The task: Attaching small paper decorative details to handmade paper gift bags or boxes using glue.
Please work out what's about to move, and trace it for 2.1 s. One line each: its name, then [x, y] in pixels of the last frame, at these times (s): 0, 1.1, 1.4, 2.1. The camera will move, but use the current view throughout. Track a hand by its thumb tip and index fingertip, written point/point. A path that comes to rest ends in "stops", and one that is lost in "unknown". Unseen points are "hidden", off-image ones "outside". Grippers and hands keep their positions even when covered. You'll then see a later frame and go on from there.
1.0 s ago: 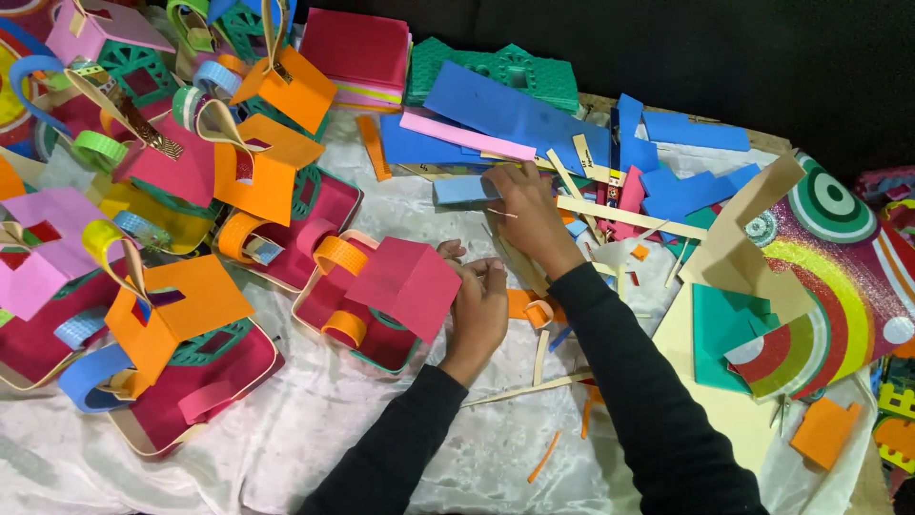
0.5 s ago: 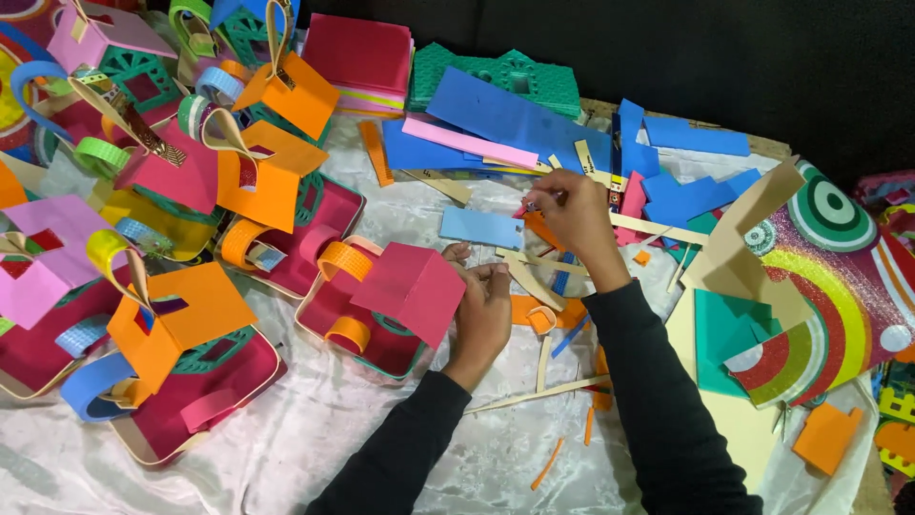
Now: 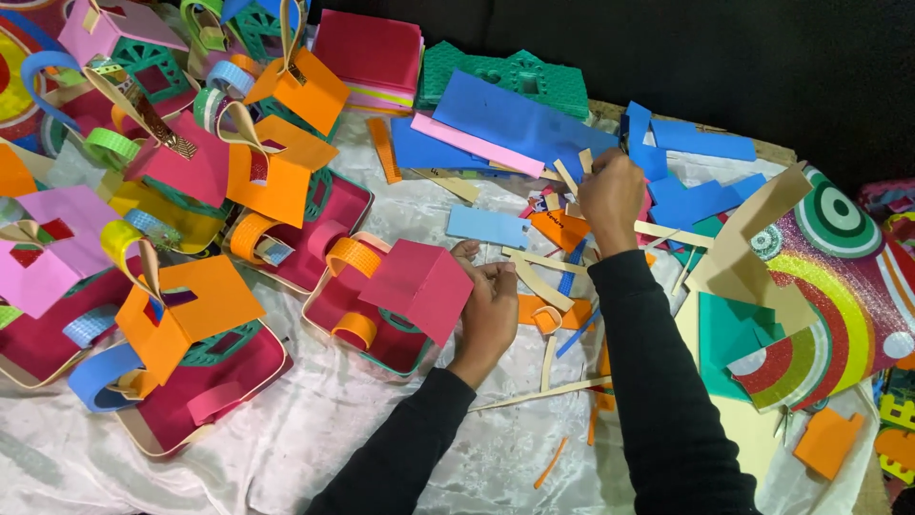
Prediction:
large blue paper sheet: [520, 123] [494, 122] [496, 116] [494, 88]
right hand: [586, 179]/[594, 168] [556, 166]/[535, 150] [549, 154]/[541, 125] [516, 159]/[514, 103]

